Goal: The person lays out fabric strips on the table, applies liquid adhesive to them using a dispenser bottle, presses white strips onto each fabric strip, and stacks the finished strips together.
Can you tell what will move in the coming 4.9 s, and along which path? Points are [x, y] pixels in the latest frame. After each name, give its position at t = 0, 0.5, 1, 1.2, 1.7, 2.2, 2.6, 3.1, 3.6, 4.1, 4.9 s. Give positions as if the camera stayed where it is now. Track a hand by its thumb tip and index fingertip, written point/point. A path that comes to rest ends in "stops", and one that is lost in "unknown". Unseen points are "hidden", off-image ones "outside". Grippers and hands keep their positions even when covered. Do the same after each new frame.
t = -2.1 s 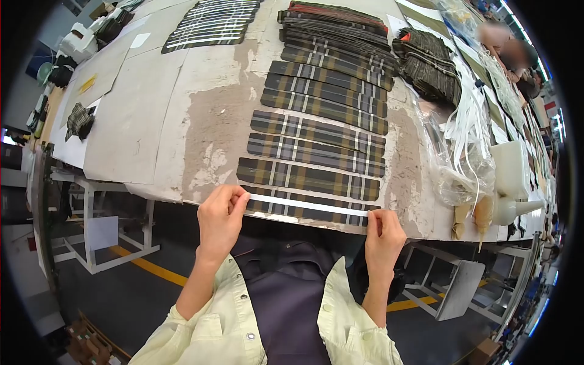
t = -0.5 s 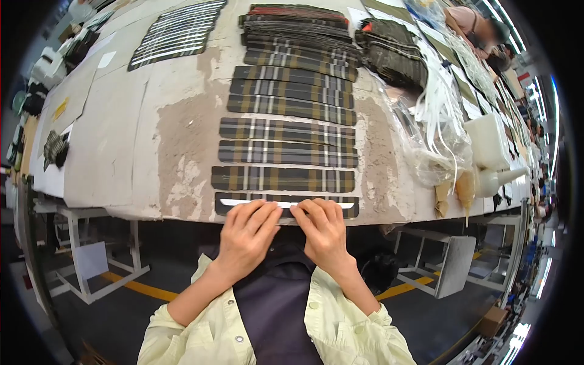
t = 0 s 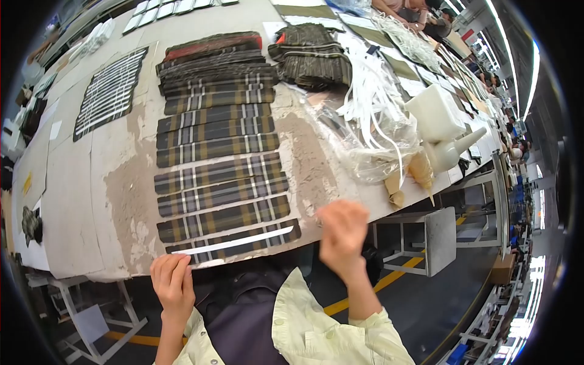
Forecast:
white strip: hidden [409, 129] [244, 250] [235, 241] [252, 231] [243, 235] [219, 245] [223, 234] [218, 221] stops
left hand: [188, 268]/[186, 259] [180, 264]/[178, 257] [225, 241]/[234, 233] [233, 244]/[236, 233] [245, 245]/[247, 237] [243, 248]/[243, 245] [219, 256]/[219, 252] [166, 247]/[168, 245] [162, 234]/[160, 234] stops
right hand: [330, 225]/[325, 211] [410, 134]/[412, 135] [249, 255]/[247, 259] [240, 256]/[241, 252] [255, 242]/[253, 242] [401, 118]/[403, 119] [237, 263]/[236, 257] [277, 225]/[278, 223] [275, 205]/[279, 206] stops

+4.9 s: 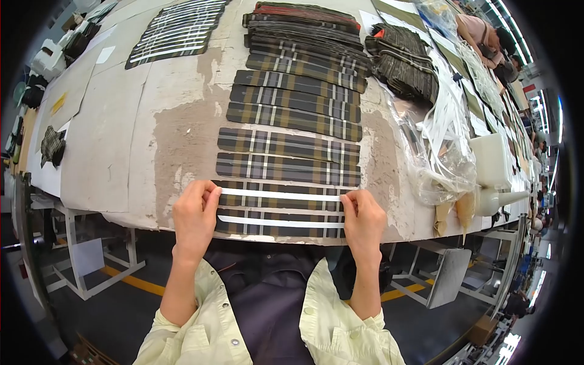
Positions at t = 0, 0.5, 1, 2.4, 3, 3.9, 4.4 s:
white strip: hidden hidden hidden [339, 203] [286, 195] [287, 167] [285, 167]
left hand: [217, 190]/[213, 191] [217, 191]/[212, 194] [234, 209]/[244, 196] [337, 208]/[341, 191] [220, 185]/[223, 185] [221, 162]/[218, 161] [222, 161]/[218, 160]
right hand: [346, 197]/[349, 201] [349, 198]/[353, 197] [305, 217]/[295, 201] [358, 214]/[346, 206] [353, 190]/[352, 191] [353, 171]/[356, 175] [353, 171]/[356, 175]

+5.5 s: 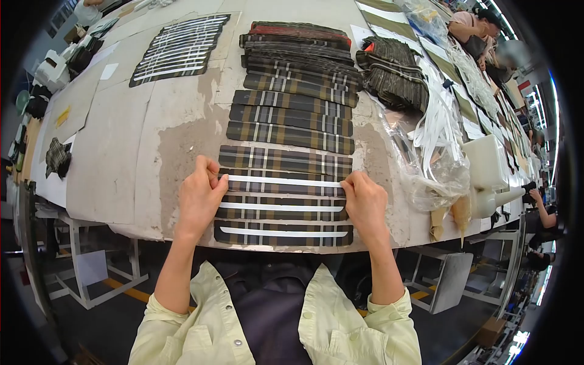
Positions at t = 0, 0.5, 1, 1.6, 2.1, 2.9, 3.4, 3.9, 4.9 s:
white strip: hidden hidden hidden hidden [468, 162] [296, 196] [283, 179] [288, 171] [285, 157]
left hand: [224, 176]/[218, 174] [239, 193]/[247, 172] [226, 194]/[234, 183] [249, 204]/[248, 201] [288, 207]/[287, 201] [259, 169]/[269, 171] [215, 177]/[223, 175] [224, 164]/[231, 161] [226, 151]/[224, 152]
right hand: [346, 184]/[350, 186] [314, 202]/[297, 184] [389, 194]/[387, 184] [445, 152]/[446, 157] [466, 176]/[467, 174] [343, 228]/[340, 226] [357, 186]/[348, 178] [351, 173]/[350, 173] [344, 161]/[348, 163]

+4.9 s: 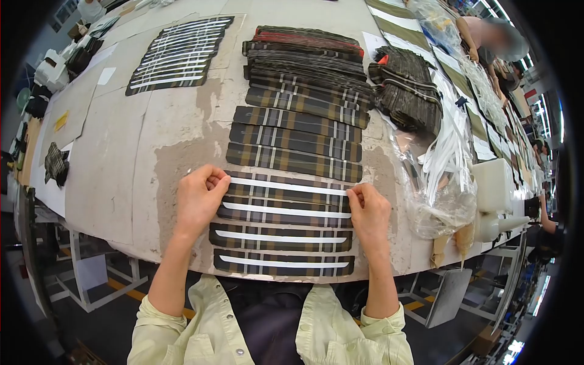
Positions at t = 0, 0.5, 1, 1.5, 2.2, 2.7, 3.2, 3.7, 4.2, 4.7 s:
white strip: hidden hidden hidden hidden hidden hidden hidden hidden [467, 169] [437, 199]
left hand: [225, 178]/[223, 178] [226, 177]/[222, 179] [227, 179]/[223, 179] [226, 179]/[222, 180] [205, 176]/[209, 167] [215, 201]/[229, 187] [256, 212]/[252, 211] [285, 224]/[280, 221] [271, 222]/[266, 219] [404, 229]/[397, 219]
right hand: [350, 191]/[354, 193] [351, 192]/[354, 195] [351, 193]/[356, 196] [352, 192]/[355, 195] [307, 207]/[290, 192] [361, 221]/[356, 208] [433, 178]/[435, 183] [430, 174]/[431, 177] [464, 178]/[462, 179] [430, 208]/[432, 205]

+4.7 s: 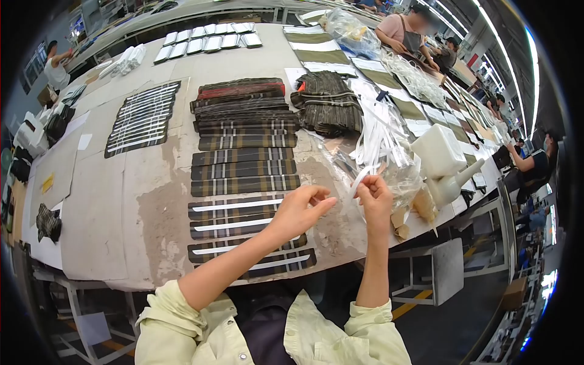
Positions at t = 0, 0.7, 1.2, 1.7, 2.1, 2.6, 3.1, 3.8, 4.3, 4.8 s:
white strip: [362, 175] [268, 183] [229, 203] [240, 217] [242, 185] stops
left hand: [334, 205]/[330, 201] [279, 186]/[277, 183] [225, 202]/[238, 206] [198, 223]/[203, 227] [196, 184]/[197, 188] [195, 184]/[193, 186] [195, 183]/[194, 186] [196, 183]/[194, 186] [196, 183]/[194, 186] [196, 184]/[190, 182]
right hand: [359, 184]/[360, 182] [397, 174]/[403, 162] [256, 244]/[253, 241] [282, 203]/[280, 205] [292, 179]/[292, 181] [291, 176]/[294, 177] [288, 175]/[294, 176] [290, 176]/[294, 178] [291, 176]/[295, 178] [296, 173]/[294, 166]

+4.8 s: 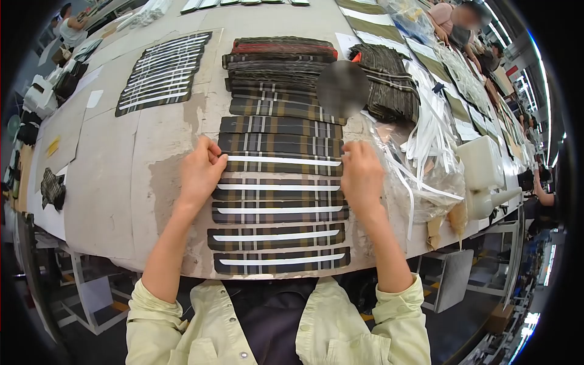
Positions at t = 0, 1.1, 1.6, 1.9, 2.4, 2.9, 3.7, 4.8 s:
white strip: [421, 184] [421, 184] [403, 161] [411, 176] [312, 170] [279, 147] stops
left hand: [223, 156]/[216, 153] [234, 169]/[244, 160] [315, 186]/[325, 182] [341, 186]/[343, 175] [295, 162]/[303, 163] [223, 140]/[224, 143] stops
right hand: [348, 160]/[347, 152] [410, 180]/[414, 179] [402, 172]/[405, 169] [409, 169]/[414, 166] [322, 168]/[315, 166] [335, 147]/[335, 151] [337, 143]/[341, 146] [337, 144]/[341, 146]

